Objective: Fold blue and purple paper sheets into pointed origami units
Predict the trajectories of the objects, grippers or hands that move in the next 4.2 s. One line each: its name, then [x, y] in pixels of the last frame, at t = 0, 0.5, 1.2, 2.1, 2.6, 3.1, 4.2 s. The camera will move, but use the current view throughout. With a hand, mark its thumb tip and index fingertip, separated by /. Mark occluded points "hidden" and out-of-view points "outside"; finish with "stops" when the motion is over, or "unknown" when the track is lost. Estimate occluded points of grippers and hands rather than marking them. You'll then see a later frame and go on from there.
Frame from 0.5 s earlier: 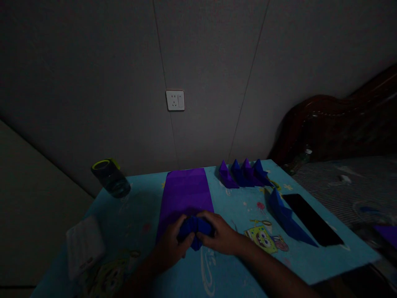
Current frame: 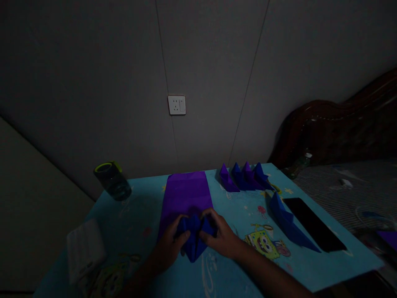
blue origami paper boat: [194, 234] [192, 214] [186, 220] [180, 224] [171, 228] [173, 230] [177, 227]
left hand: [188, 230]/[188, 218] [169, 215]/[173, 208] [175, 218]/[177, 215] [184, 222]/[180, 235] [168, 216]/[169, 214] [166, 211]/[167, 210] [150, 204]/[156, 207]
right hand: [200, 234]/[201, 222] [214, 211]/[216, 206] [200, 229]/[197, 220] [191, 232]/[197, 239] [190, 239]/[193, 250] [190, 259]/[197, 244] [200, 232]/[203, 243]

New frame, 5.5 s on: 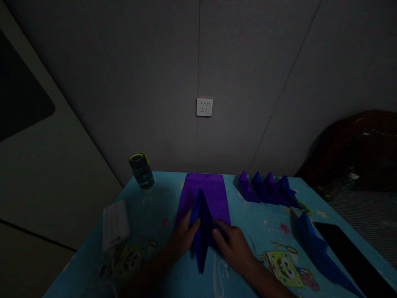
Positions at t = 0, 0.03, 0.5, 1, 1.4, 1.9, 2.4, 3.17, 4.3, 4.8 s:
blue origami paper boat: [202, 229] [202, 230] [206, 230] [201, 216] [256, 232] [300, 245] [297, 240] stops
purple paper sheet: [205, 193] [205, 193] [205, 193] [205, 193] [205, 193] [205, 193] [205, 193] [210, 218] [217, 216] [216, 233]
left hand: [201, 219]/[199, 207] [202, 220]/[200, 208] [201, 217]/[203, 210] [196, 212]/[195, 200] [195, 216]/[201, 213] [186, 209]/[190, 205] [184, 210]/[186, 204] [179, 201]/[180, 197] [189, 208]/[183, 190] [188, 203]/[191, 204]
right hand: [213, 230]/[207, 221] [213, 229]/[207, 222] [217, 226]/[213, 223] [207, 243]/[207, 240] [268, 262]/[264, 256] [308, 276]/[306, 270] [244, 243]/[239, 237] [231, 210]/[230, 202] [235, 209]/[234, 200] [236, 217]/[236, 221]

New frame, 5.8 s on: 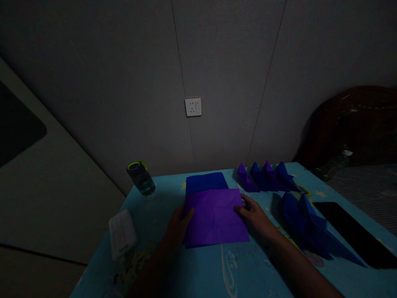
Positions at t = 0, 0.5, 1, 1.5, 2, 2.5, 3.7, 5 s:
left hand: [194, 208]/[193, 202] [203, 217]/[207, 202] [204, 221]/[208, 207] [207, 223]/[210, 209] [204, 220]/[207, 207] [201, 222]/[207, 217] [198, 229]/[208, 217] [201, 226]/[202, 203]
right hand: [233, 206]/[229, 195] [235, 203]/[233, 194] [233, 204]/[229, 197] [231, 208]/[229, 194] [222, 235]/[216, 207] [216, 250]/[211, 214] [225, 220]/[224, 218] [227, 218]/[230, 218]

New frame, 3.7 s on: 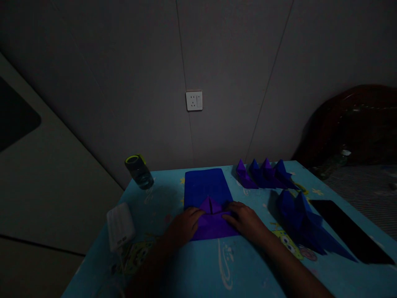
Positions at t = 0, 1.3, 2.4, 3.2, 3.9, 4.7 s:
purple paper sheet: [211, 219] [210, 218] [214, 203] [215, 201] stops
left hand: [196, 223]/[206, 212] [199, 220]/[200, 198] [188, 199]/[184, 190] [194, 204]/[194, 205] [193, 204]/[193, 203] [192, 204]/[192, 196]
right hand: [223, 215]/[222, 213] [225, 213]/[228, 213] [231, 201]/[233, 206] [235, 197]/[234, 198] [237, 197]/[236, 196] [237, 202]/[234, 199]

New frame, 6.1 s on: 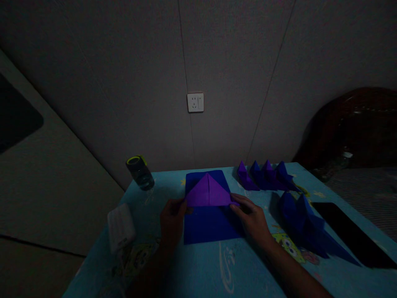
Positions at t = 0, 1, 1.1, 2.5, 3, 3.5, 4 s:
purple paper sheet: [208, 193] [209, 196] [209, 197] [214, 222] [218, 229] [218, 219] [214, 213]
left hand: [186, 200]/[184, 202] [213, 226]/[220, 212] [212, 226]/[220, 212] [208, 221]/[215, 217] [210, 222]/[208, 203] [213, 228]/[213, 207] [209, 222]/[207, 200]
right hand: [231, 206]/[230, 198] [222, 211]/[216, 203] [222, 210]/[216, 204] [224, 229]/[218, 224] [223, 213]/[224, 205] [228, 207]/[230, 210] [226, 217]/[221, 201]

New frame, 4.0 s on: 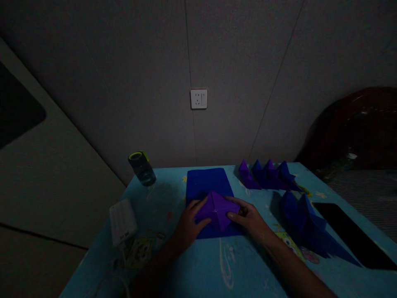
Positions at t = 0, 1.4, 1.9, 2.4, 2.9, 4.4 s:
purple paper sheet: [216, 210] [208, 210] [215, 214] [216, 210] [214, 213] [210, 208]
left hand: [210, 219]/[208, 197] [212, 219]/[205, 196] [210, 218]/[206, 196] [205, 209]/[210, 206] [213, 220]/[212, 209] [191, 199]/[188, 199]
right hand: [227, 214]/[223, 199] [215, 226]/[210, 212] [226, 213]/[220, 201] [228, 213]/[221, 212] [219, 218]/[217, 205] [232, 205]/[232, 207]

